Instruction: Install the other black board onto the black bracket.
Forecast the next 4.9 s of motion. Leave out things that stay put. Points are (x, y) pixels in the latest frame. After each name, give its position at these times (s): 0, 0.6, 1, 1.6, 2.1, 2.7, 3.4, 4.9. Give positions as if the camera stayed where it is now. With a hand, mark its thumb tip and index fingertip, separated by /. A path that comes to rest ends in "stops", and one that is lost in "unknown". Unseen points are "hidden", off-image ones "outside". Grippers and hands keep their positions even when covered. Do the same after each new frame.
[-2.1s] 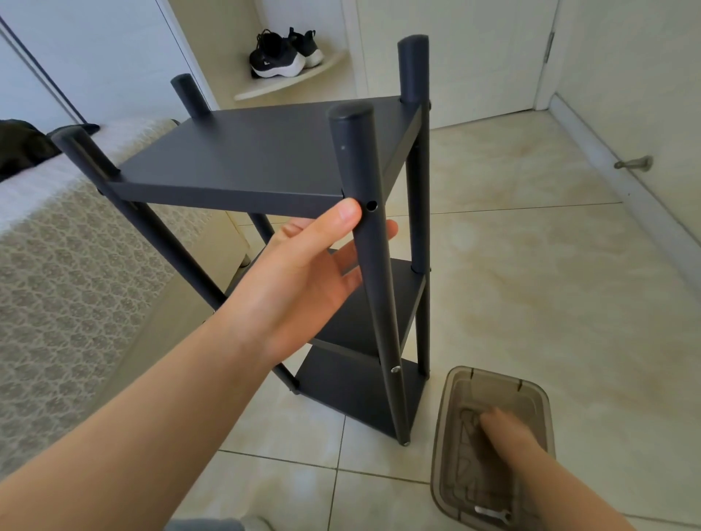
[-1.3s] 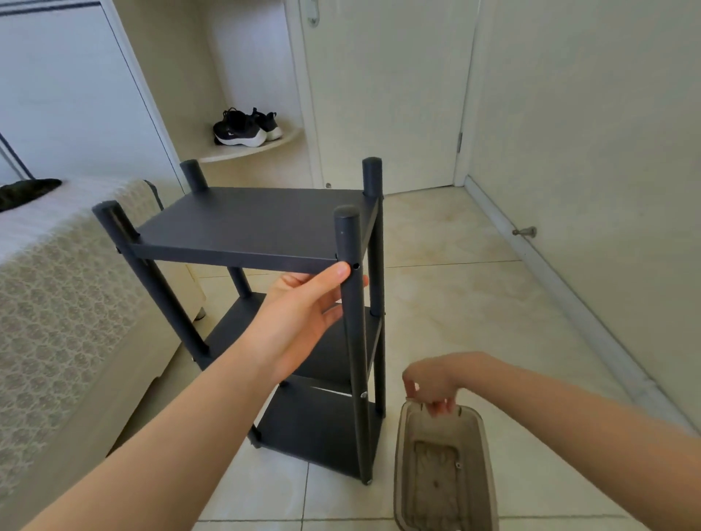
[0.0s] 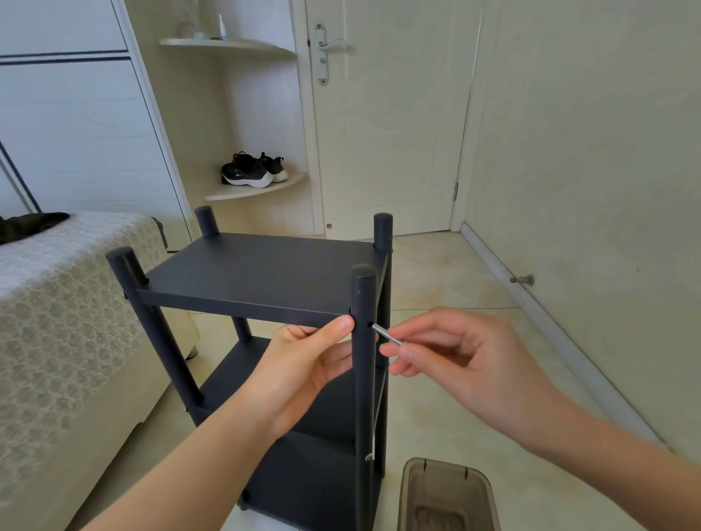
silver bolt: (387, 335) (383, 334) (384, 331) (381, 330) (377, 330) (375, 326) (377, 324) (380, 321)
right hand: (400, 349)/(387, 337) (394, 350)/(383, 338) (395, 344)/(383, 334) (389, 344)/(376, 327) (376, 340)/(380, 338) (374, 335)/(374, 332) (373, 330)/(380, 324) (379, 323)/(388, 329)

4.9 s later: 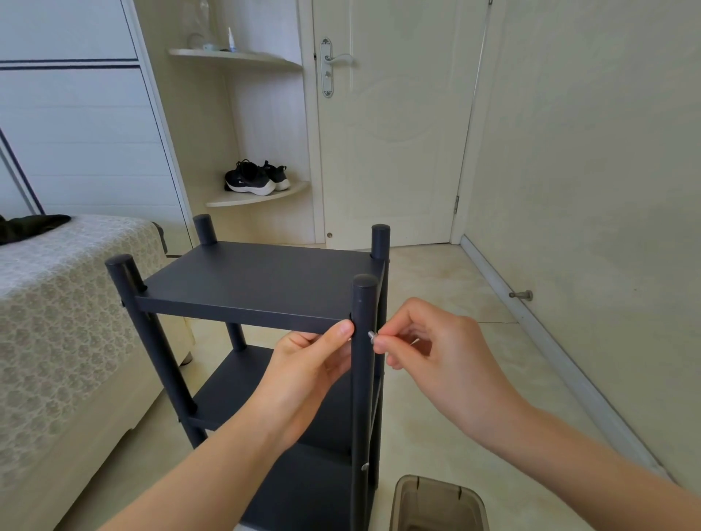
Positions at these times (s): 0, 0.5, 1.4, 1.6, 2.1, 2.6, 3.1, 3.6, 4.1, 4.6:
black three-tier shelf rack: (290, 383) (291, 380) (293, 378) (292, 379) (303, 383) (327, 379) (338, 371) (331, 369) (292, 379) (286, 388)
left hand: (349, 317)/(371, 326) (352, 319)/(367, 326) (377, 333)/(349, 330) (375, 332)/(351, 329) (379, 333)/(348, 332) (372, 341)/(350, 337) (373, 340)/(351, 329) (370, 342)/(346, 337) (369, 330)/(343, 334) (373, 323)/(322, 287)
right hand: (372, 339)/(380, 345) (373, 331)/(382, 338) (389, 318)/(377, 324) (406, 348)/(399, 355) (447, 520)/(448, 527) outside outside (459, 475)/(458, 488) (408, 406)/(402, 401) (393, 336)/(379, 339)

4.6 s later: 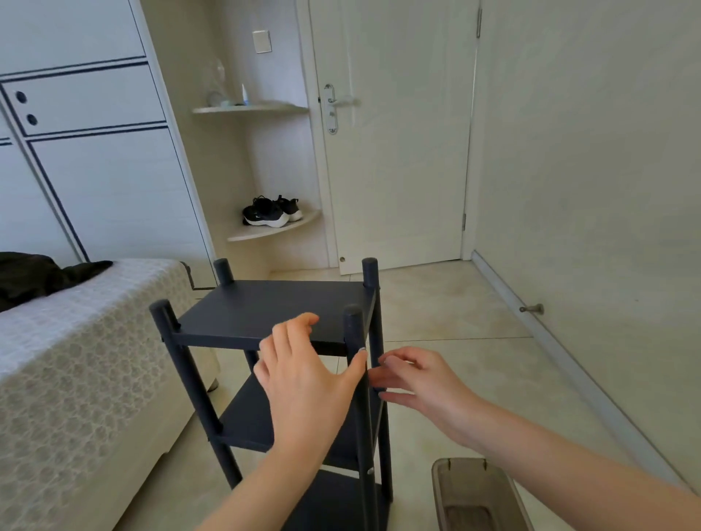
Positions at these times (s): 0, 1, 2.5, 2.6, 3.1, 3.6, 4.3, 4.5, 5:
black three-tier shelf rack: (294, 405) (300, 397) (231, 340) (238, 345) (252, 373) (254, 383) (275, 425) (285, 434) (282, 442)
silver bolt: (363, 350) hidden hidden hidden hidden hidden (195, 435) (201, 471) (203, 505)
left hand: (364, 347)/(320, 319) (365, 339)/(361, 339) (221, 235)/(220, 234) (218, 242)/(218, 238) (220, 287)/(215, 281) (214, 316)/(208, 310) (191, 437)/(193, 421) (197, 475)/(200, 464) (200, 511)/(200, 497)
right hand: (386, 358)/(375, 361) (370, 371)/(352, 379) (271, 255)/(260, 263) (268, 257)/(259, 267) (268, 287)/(261, 296) (263, 307)/(258, 316) (250, 393)/(246, 403) (253, 418)/(250, 431) (251, 451)/(249, 460)

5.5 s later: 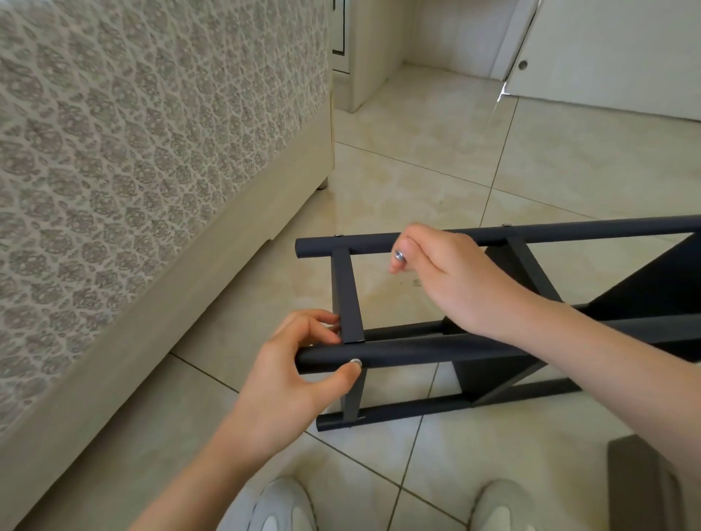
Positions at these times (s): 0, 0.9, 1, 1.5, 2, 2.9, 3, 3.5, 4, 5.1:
black three-tier shelf rack: (498, 323) (489, 303) (492, 303) (493, 303) (492, 306) (485, 307) stops
silver bolt: (356, 362) (356, 381) (355, 382) (351, 391) stops
small silver nut: (399, 256) (355, 246) (355, 250) (358, 250) (400, 311) hidden hidden hidden hidden hidden
left hand: (356, 365)/(339, 353) (357, 367)/(376, 302) (358, 369)/(375, 301) (357, 377)/(370, 316) (357, 378)/(368, 313) (355, 380)/(367, 315) stops
right hand: (405, 243)/(393, 269) (359, 231)/(356, 258) (359, 233)/(356, 260) (363, 236)/(355, 258) (399, 315)/(390, 310) (353, 364)/(343, 372) (352, 366)/(339, 374) (351, 369)/(335, 377) (347, 371)/(334, 382) (350, 369)/(344, 375)

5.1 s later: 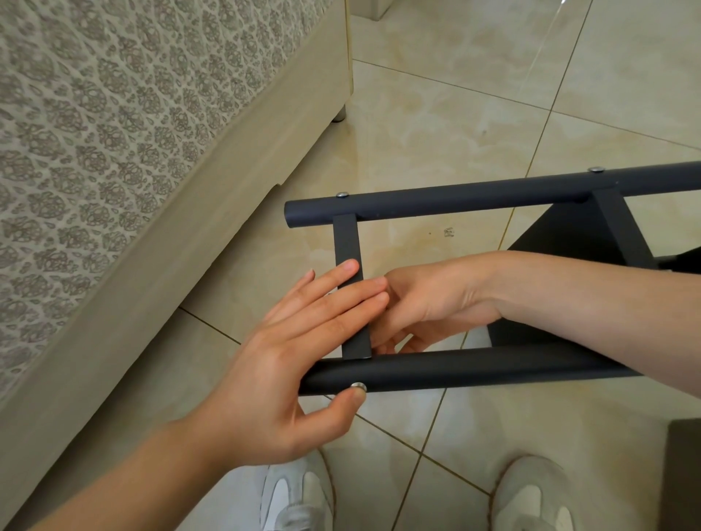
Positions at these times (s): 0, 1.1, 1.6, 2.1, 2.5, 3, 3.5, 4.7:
right hand: (361, 346)/(356, 349) (360, 347)/(364, 354) (361, 347)/(351, 355) (360, 350)/(342, 360) (359, 349)/(343, 358) (361, 346)/(354, 356) stops

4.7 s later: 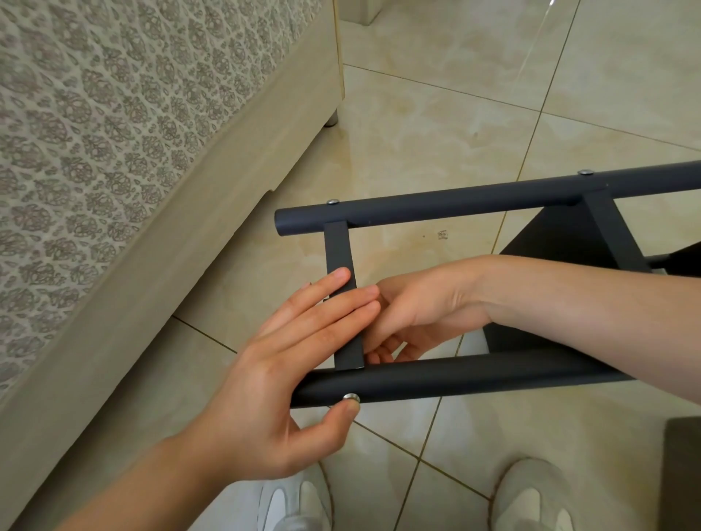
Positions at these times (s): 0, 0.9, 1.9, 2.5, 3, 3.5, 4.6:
black three-tier shelf rack: (543, 285) (545, 285) (540, 289) (586, 319) (610, 326) (650, 302) hidden
silver bolt: (350, 397) (351, 397) (352, 392) (351, 366) (351, 350) (349, 273) hidden
left hand: (356, 381)/(373, 297) (356, 381)/(371, 297) (354, 377)/(372, 294) (366, 376)/(296, 269) (340, 362)/(317, 284) (320, 271)/(300, 205) unknown
right hand: (355, 356)/(352, 363) (352, 358)/(339, 362) (362, 353)/(346, 370) (429, 360)/(399, 339) (538, 339)/(491, 313) (590, 280)/(532, 243) unknown

